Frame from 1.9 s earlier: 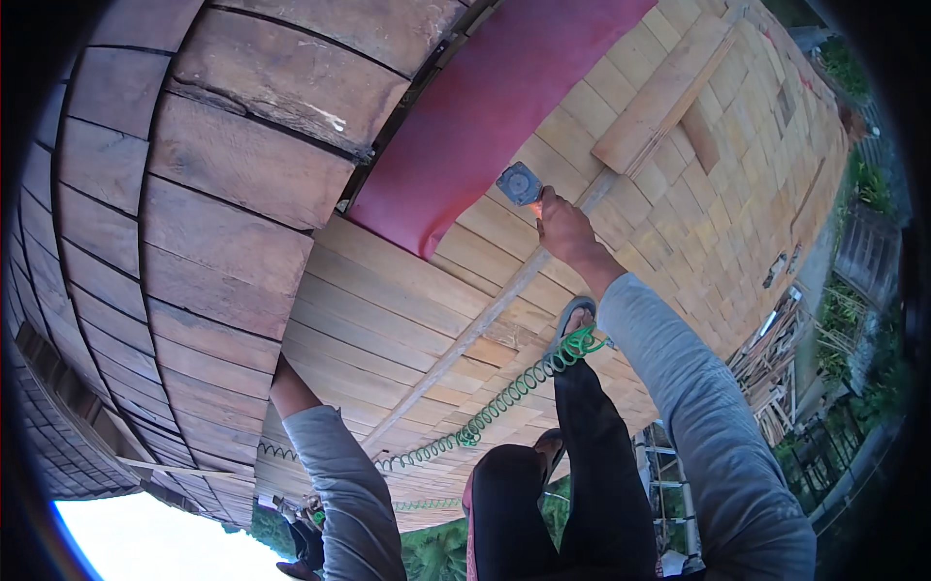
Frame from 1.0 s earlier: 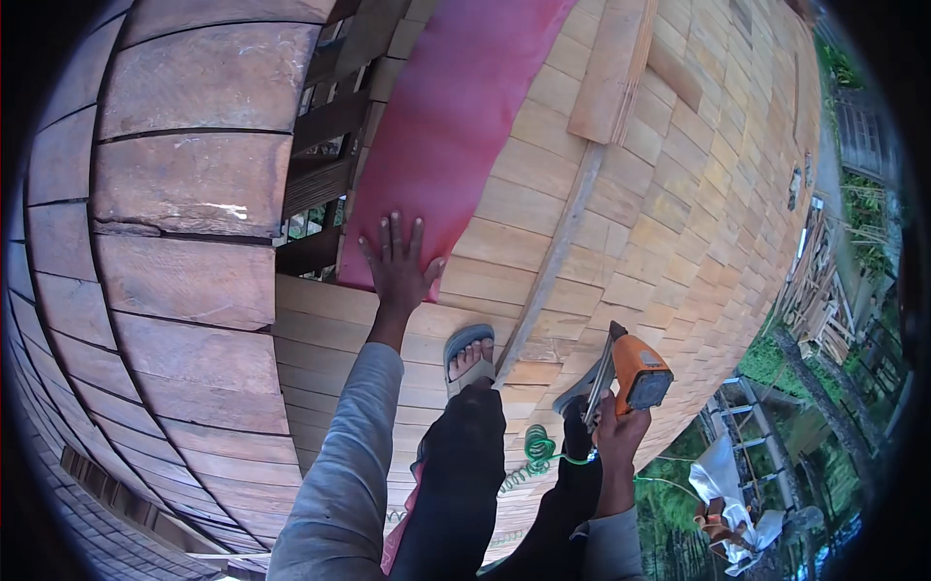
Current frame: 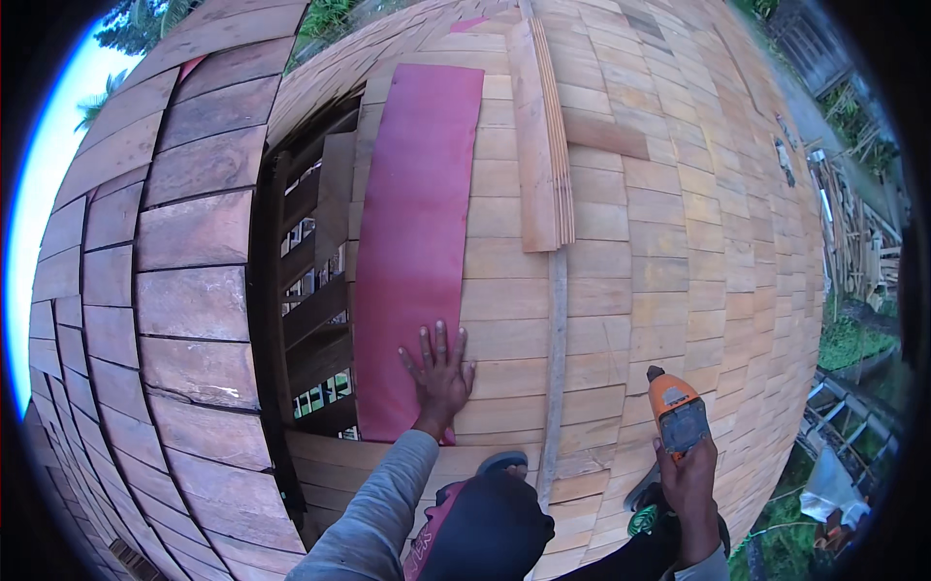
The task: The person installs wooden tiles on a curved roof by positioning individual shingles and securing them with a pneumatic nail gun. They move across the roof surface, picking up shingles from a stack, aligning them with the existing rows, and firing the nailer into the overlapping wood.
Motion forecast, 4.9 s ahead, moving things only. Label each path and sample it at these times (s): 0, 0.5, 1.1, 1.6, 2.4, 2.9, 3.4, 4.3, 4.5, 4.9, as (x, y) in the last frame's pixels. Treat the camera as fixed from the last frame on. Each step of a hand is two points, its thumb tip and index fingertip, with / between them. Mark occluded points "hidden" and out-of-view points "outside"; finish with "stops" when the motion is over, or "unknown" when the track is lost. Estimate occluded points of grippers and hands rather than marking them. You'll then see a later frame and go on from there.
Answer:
orange pneumatic nail gun: (678, 415) (658, 443) (624, 458) (662, 469) (627, 480) (623, 479) (631, 488) (615, 495) (615, 488) (609, 489)
red underlayment sheet: (415, 240) (418, 250) (427, 241) (398, 289) (410, 279) (401, 318) (411, 331) (420, 260) (423, 252) (433, 252)
left hand: (473, 361)/(461, 329) (418, 251)/(381, 226) (374, 179)/(358, 177) (348, 170)/(338, 175) (355, 181)/(342, 180) (454, 377)/(440, 354) (465, 413)/(453, 401) (405, 222)/(358, 208) (397, 213)/(350, 203) (380, 200)/(358, 202)
right hand: (663, 455)/(679, 419) (645, 480)/(658, 444) (617, 491)/(634, 450) (639, 505)/(662, 480) (611, 507)/(642, 471) (601, 512)/(645, 465) (610, 513)/(632, 490) (602, 522)/(632, 483) (610, 513)/(627, 481) (610, 514)/(624, 480)

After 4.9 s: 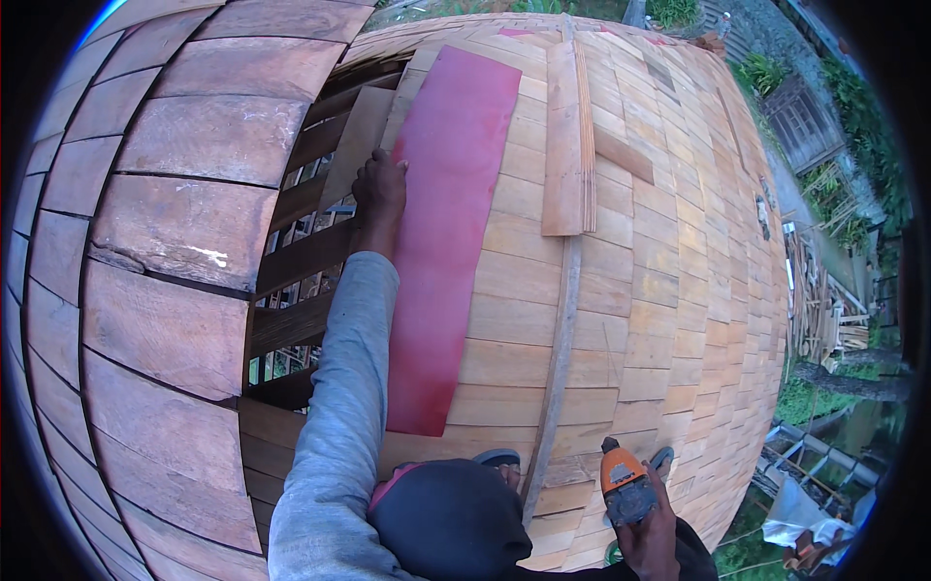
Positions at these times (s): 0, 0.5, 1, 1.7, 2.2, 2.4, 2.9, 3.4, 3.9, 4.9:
orange pneumatic nail gun: (626, 484) (625, 483) (623, 374) (494, 227) (415, 270) (384, 245) (389, 247) (401, 246) (481, 275) (556, 219)
red underlayment sheet: (444, 229) (426, 230) (417, 231) (407, 248) (416, 236) (423, 233) (426, 227) (428, 222) (434, 218) (436, 178)
left hand: (407, 162)/(383, 159) (383, 152)/(373, 158) (377, 152)/(365, 156) (383, 152)/(368, 159) (387, 152)/(369, 153) (396, 150)/(374, 151) (399, 149)/(377, 153) (394, 149)/(374, 148) (404, 149)/(398, 133) (457, 142)/(431, 103)
right hand: (624, 512)/(644, 469) (621, 514)/(650, 468) (610, 414)/(612, 397) (494, 241)/(502, 224) (411, 303)/(419, 281) (387, 277)/(399, 255) (392, 281)/(402, 259) (399, 277)/(406, 259) (470, 303)/(478, 287) (538, 236)/(546, 238)

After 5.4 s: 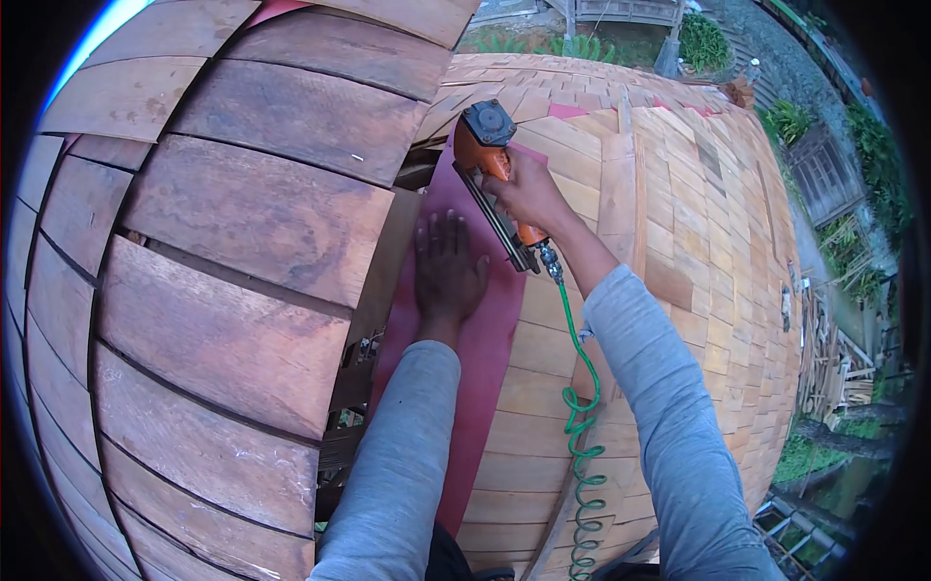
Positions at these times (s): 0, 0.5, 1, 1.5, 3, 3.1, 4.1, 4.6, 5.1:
orange pneumatic nail gun: (487, 157) (477, 143) (484, 138) (560, 139) outside outside outside outside outside
long wooden shingle: (618, 218) (618, 218) (618, 218) (618, 218) (591, 244) (605, 238) (398, 480) (439, 514) (413, 508)
right hand: (481, 179)/(488, 168) (468, 157)/(475, 150) (472, 150)/(480, 152) (544, 153)/(550, 152) outside outside outside outside outside

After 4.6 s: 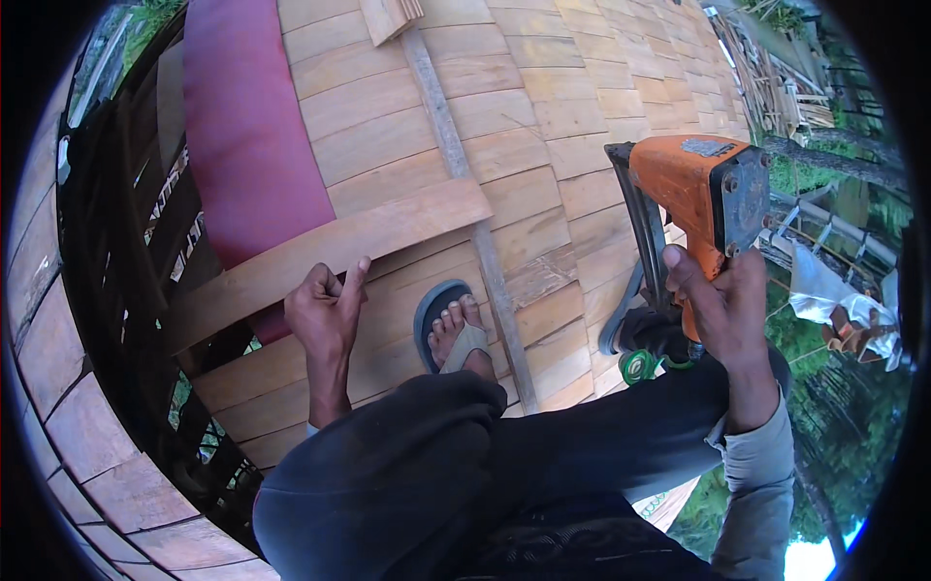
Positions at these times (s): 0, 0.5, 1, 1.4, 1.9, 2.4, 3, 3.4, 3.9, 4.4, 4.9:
orange pneumatic nail gun: (695, 211) (693, 224) (660, 215) (660, 215) (599, 208) (587, 204) (524, 223) (397, 284) (398, 309) (389, 276) (306, 260)
long wooden shingle: (327, 259) (307, 289) (292, 315) (293, 313) (301, 318) (304, 302) (305, 309) (297, 305) (297, 314) (284, 322) (299, 290)
left hand: (363, 262)/(336, 288) (392, 250)/(359, 250) (375, 268)/(336, 268) (367, 268)/(328, 274) (358, 275)/(321, 281) (360, 268)/(323, 272) (358, 267)/(326, 275) (339, 262)/(326, 273) (340, 267)/(328, 272) (198, 350)/(178, 354) (197, 359)/(185, 360)
right hand: (667, 250)/(670, 227) (667, 269)/(676, 251) (640, 274)/(660, 242) (637, 270)/(661, 237) (579, 266)/(588, 238) (565, 262)/(570, 232) (520, 282)/(518, 254) (430, 301)/(415, 274) (436, 310)/(383, 274) (427, 288)/(388, 254) (344, 275)/(331, 247)

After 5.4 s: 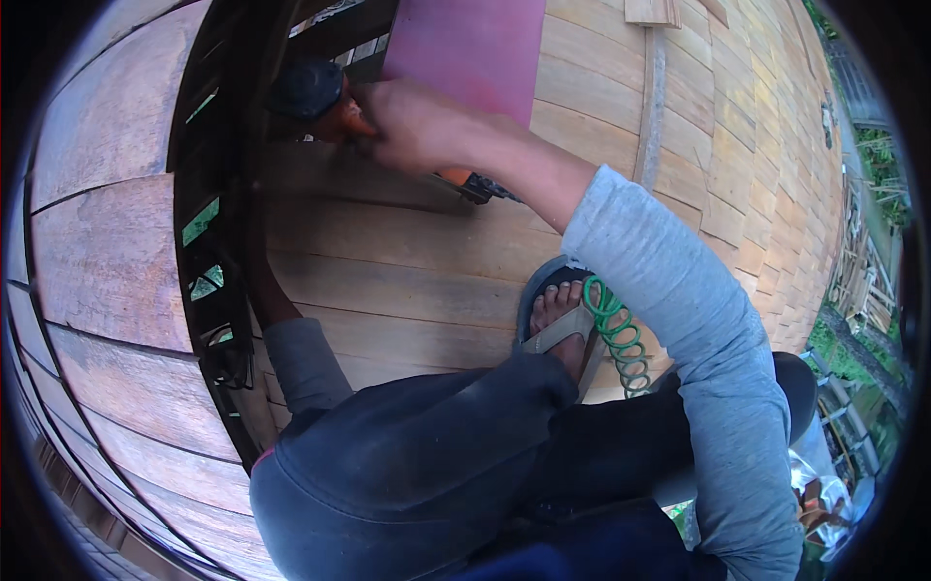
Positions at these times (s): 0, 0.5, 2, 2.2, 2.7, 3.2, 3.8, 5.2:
orange pneumatic nail gun: (323, 106) (220, 109) (868, 319) (864, 321) (870, 297) (846, 245) (772, 217) (781, 84)
long wooden shingle: (422, 189) (374, 183) (484, 173) stops
left hand: (266, 182)/(245, 172) (264, 191)/(237, 189) (388, 156)/(365, 127) (401, 150)/(378, 118) (440, 156)/(431, 124) (522, 232)/(509, 181) (567, 256)/(538, 201) unknown
right hand: (370, 139)/(369, 106) (253, 140)/(256, 130) (856, 346)/(860, 329) (843, 341)/(849, 326) (853, 306)/(851, 304) (828, 263)/(828, 267) (758, 219)/(774, 221) (775, 98)/(789, 89)

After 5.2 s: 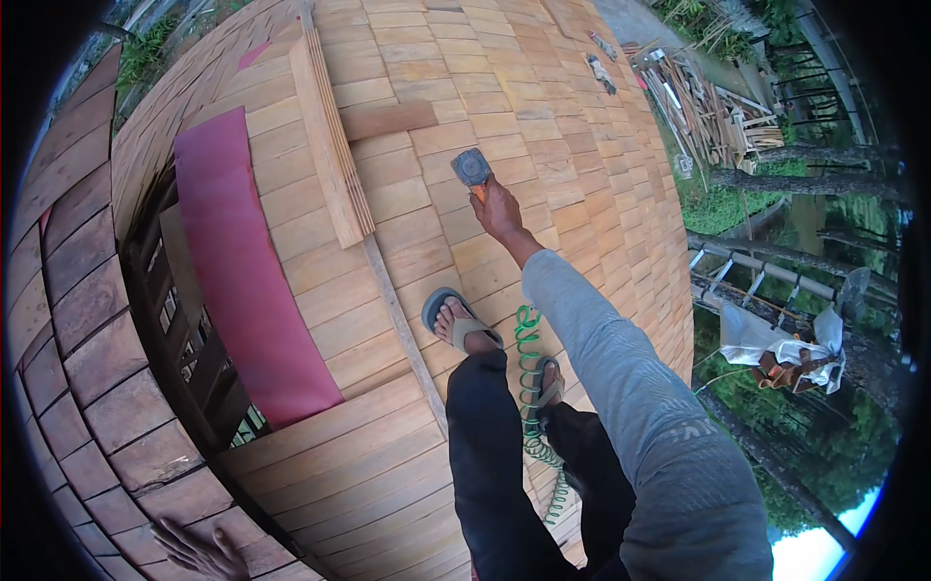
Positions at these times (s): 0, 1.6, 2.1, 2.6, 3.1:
orange pneumatic nail gun: (473, 173) (543, 105) (473, 103) (489, 323) (478, 421)
right hand: (471, 196)/(483, 167) (533, 113)/(545, 103) (472, 119)/(471, 108) (497, 337)/(491, 326) (491, 433)/(485, 417)

